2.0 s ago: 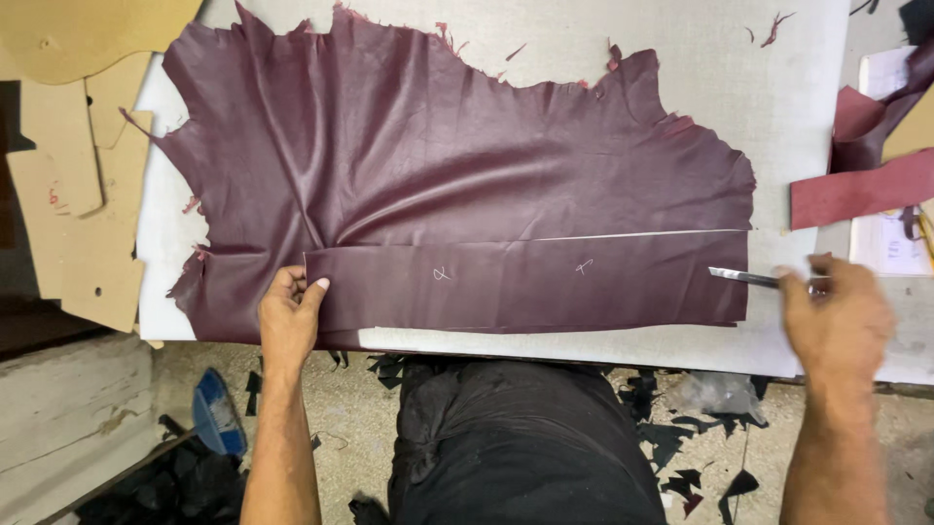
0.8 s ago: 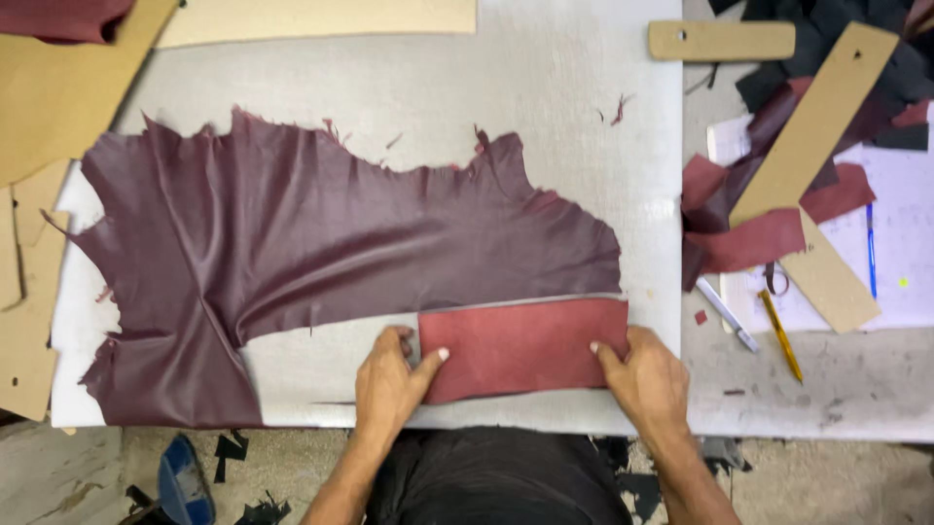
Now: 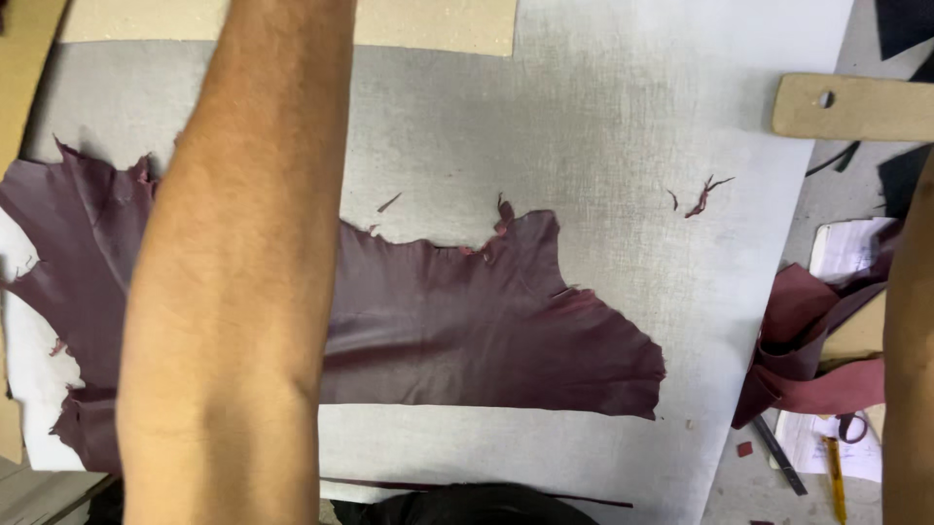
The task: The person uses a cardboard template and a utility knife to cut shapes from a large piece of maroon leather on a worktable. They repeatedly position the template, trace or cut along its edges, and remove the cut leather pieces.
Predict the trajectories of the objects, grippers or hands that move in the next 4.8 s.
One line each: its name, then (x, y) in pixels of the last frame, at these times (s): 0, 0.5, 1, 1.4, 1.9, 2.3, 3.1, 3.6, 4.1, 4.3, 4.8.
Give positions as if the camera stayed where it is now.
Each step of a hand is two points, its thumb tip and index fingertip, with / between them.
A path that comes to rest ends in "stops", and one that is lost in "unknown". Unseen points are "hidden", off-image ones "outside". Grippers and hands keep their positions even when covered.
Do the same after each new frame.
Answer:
large maroon leather hide: (358, 314) (311, 296) (302, 294) (360, 256) (361, 268) (327, 300) (299, 335) (324, 335) (321, 315) (312, 309) (302, 324)
long thin leather trimming: (482, 490) (482, 490) (482, 490) (462, 481) hidden hidden hidden hidden hidden hidden hidden
left hand: (373, 6)/outside (120, 410)/(64, 421) (142, 415)/(155, 411) (166, 431)/(174, 432) (129, 374)/(90, 380) (108, 368)/(92, 381) (435, 333)/(375, 281) (676, 451)/(705, 391) (376, 409)/(382, 343) (327, 380)/(334, 318) (284, 271)/(295, 205)
right hand: (747, 19)/outside (679, 357)/(701, 352) (707, 329)/(725, 338) (518, 447)/(537, 433) (766, 344)/(783, 351) (728, 340)/(745, 359) (705, 391)/(721, 400) (642, 413)/(660, 402) (392, 414)/(404, 352) (366, 407)/(352, 348) (339, 276)/(340, 198)

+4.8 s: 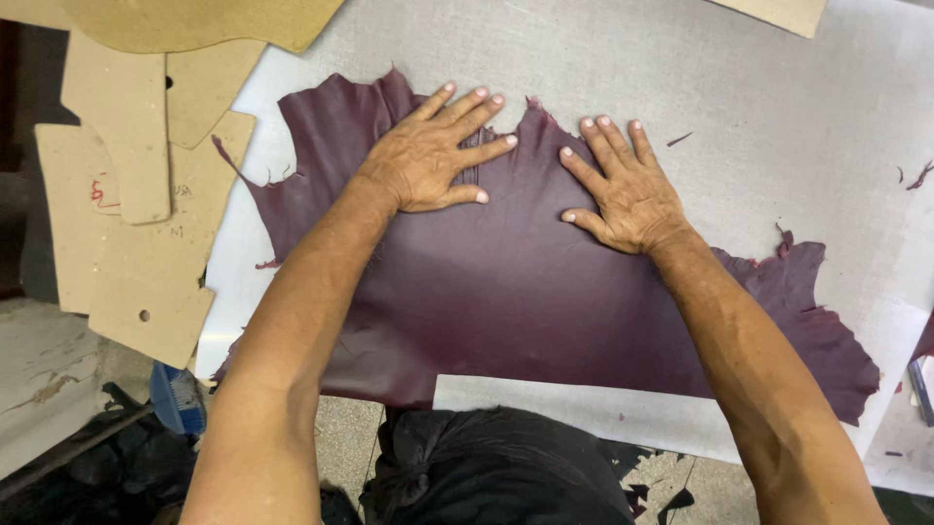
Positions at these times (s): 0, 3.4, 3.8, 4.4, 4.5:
curved cardboard template with hole: hidden hidden (104, 170) (279, 112) (279, 112)
right hand: (549, 218)/(556, 146) (802, 354)/(820, 335) (776, 354)/(777, 340) (760, 347)/(768, 340) (760, 346)/(769, 340)

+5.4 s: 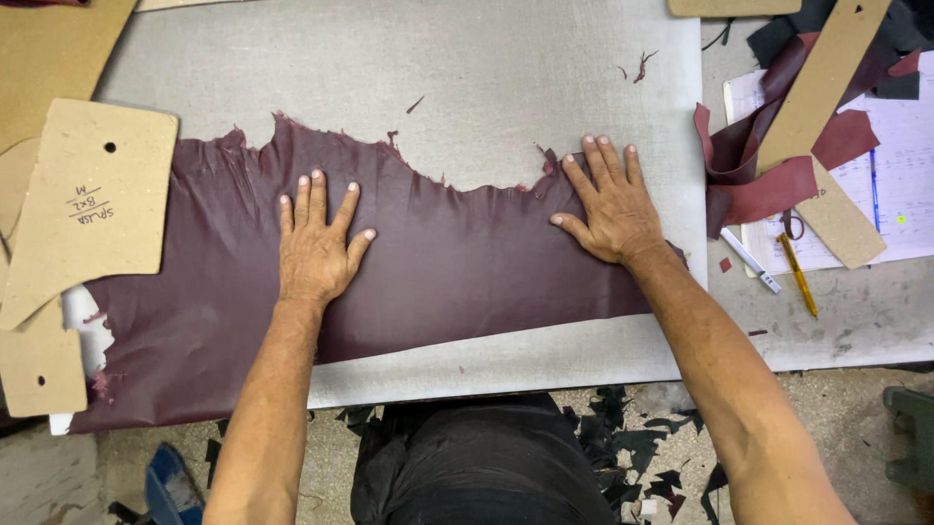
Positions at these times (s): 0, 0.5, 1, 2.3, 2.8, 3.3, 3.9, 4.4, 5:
curved cardboard template with hole: (91, 197) (91, 197) (91, 197) (91, 197) (91, 197) (117, 164) (212, 137) (231, 169) (416, 282)
left hand: (377, 229)/(354, 182) (557, 294)/(546, 247) (551, 293)/(546, 248) (472, 287)/(464, 229) (303, 247)/(254, 203) (137, 246)/(84, 223) (193, 233)/(165, 204) (202, 265)/(186, 240) (479, 378)/(481, 377)
right hand: (544, 216)/(564, 151) (578, 188)/(583, 156) (594, 179)/(592, 152) unknown

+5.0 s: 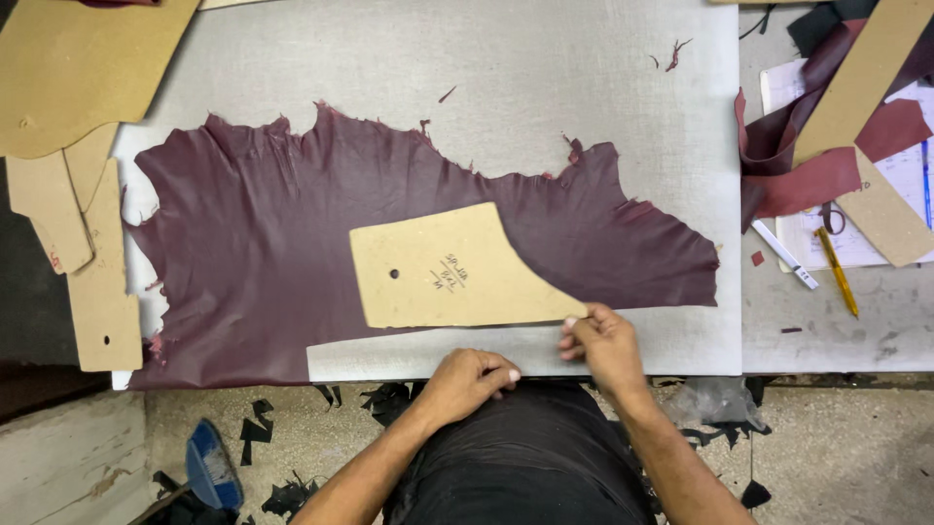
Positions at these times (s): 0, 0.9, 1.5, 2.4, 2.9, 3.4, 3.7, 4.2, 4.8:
metal utility knife: (784, 254) (784, 254) (784, 254) (784, 254) (784, 254) (763, 246) (718, 249) (421, 224) (558, 204)
curved cardboard template with hole: (450, 271) (491, 270) (490, 267) (500, 268) (498, 265) (500, 263) (498, 265) (490, 268) (501, 271)
left hand: (508, 369)/(510, 368) (415, 336)/(406, 306) (419, 327)/(409, 301) (425, 330)/(417, 303) (423, 328)/(416, 303) (493, 311)/(483, 277) (531, 303)/(492, 247) (537, 310)/(497, 257) (526, 321)/(492, 259)
right hand: (566, 318)/(560, 316) (613, 311)/(614, 299) (611, 309)/(616, 298) (615, 312)/(619, 302) (612, 309)/(617, 301) (773, 264)/(779, 251) (743, 269)/(739, 250) (463, 234)/(439, 219) (593, 224)/(564, 204)

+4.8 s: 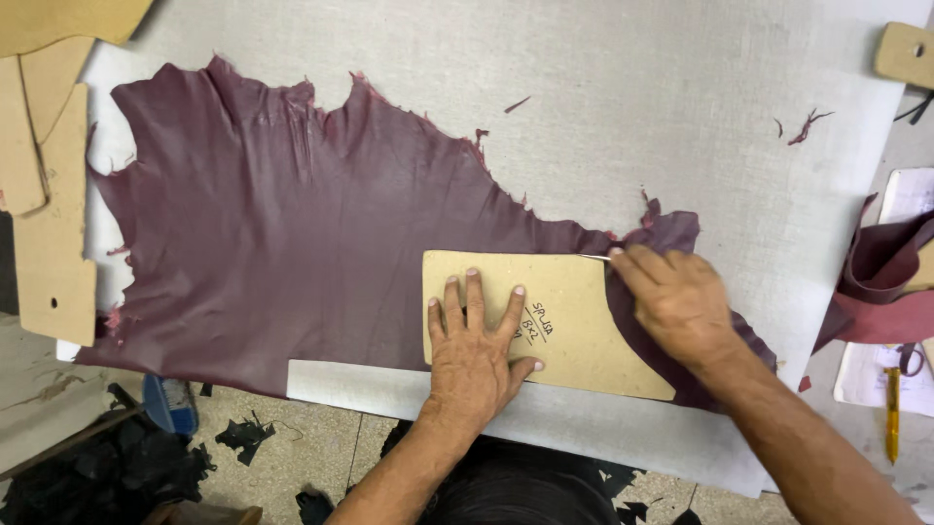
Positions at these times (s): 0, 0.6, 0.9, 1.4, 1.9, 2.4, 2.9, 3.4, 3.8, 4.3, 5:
metal utility knife: (616, 261) (692, 273) (612, 281) (657, 375) (687, 411) (595, 418) (454, 297) (457, 412) (473, 371) (601, 382) (667, 392)
curved cardboard template with hole: (533, 321) (525, 311) (506, 307) (498, 306) (504, 303) (548, 305) (586, 307) (596, 310) (580, 308) (534, 304) (519, 304)
left hand: (540, 367)/(519, 290) (579, 354)/(548, 277) (598, 359)/(586, 270) (596, 357)/(581, 268) (617, 415)/(648, 373) (560, 323)/(577, 314) (555, 260)/(541, 239) (549, 258)/(558, 265) (493, 301)/(564, 266) (458, 285)/(529, 272) (488, 317)/(502, 244)
right hand: (642, 280)/(615, 249) (682, 272)/(681, 249) (611, 299)/(615, 272) (658, 398)/(655, 368) (684, 437)/(683, 412) (589, 433)/(597, 405) (455, 293)/(462, 278) (462, 410)/(469, 399) (505, 386)/(481, 367) (641, 408)/(599, 367) (650, 379)/(660, 367)

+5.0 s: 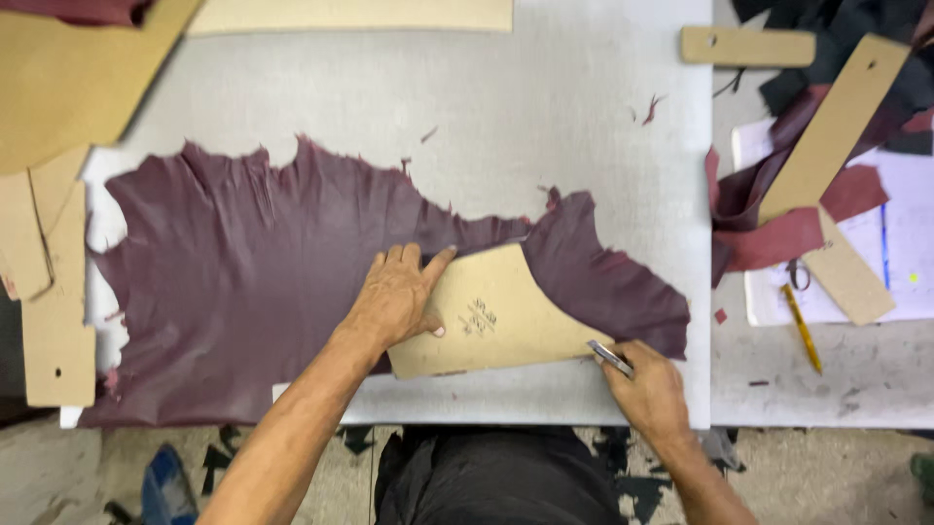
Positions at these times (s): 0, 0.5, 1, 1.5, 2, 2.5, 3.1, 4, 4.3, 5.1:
metal utility knife: (611, 357) (590, 342) (652, 378) (739, 84) (685, 350) (698, 309) (690, 311) (679, 315) (534, 296) (671, 311)
curved cardboard template with hole: (479, 314) (522, 71) (522, 71) (522, 71) (522, 71) (522, 71) (522, 71) (522, 71) (522, 71) hidden
curved maroon leather panel: hidden (488, 306) (548, 357) (530, 90) (518, 13) outside hidden hidden hidden hidden
small ragged leather offcut: hidden (604, 278) (604, 278) (604, 278) (610, 284) (536, 309) (535, 307) (524, 296) stops
short rectangular cardboard template: (849, 271) (849, 271) (849, 271) (849, 271) (849, 271) (849, 271) (887, 263) (549, 320) stops
left hand: (445, 323)/(446, 258) (420, 202)/(417, 174) (391, 271)/(387, 241) (373, 268)/(374, 242) (562, 244)/(547, 221) (458, 305)/(442, 290) (448, 303)/(445, 298) (565, 392)/(537, 326) (577, 395)/(545, 330) (566, 387)/(557, 332)
right hand: (599, 352)/(607, 341) (584, 342)/(600, 342) (637, 395)/(650, 404) (657, 126)/(668, 80) (663, 359)/(684, 374) (686, 308)/(700, 300) (907, 311)/(922, 314) (676, 330)/(686, 297) (557, 311)/(535, 292) (701, 325)/(680, 303)

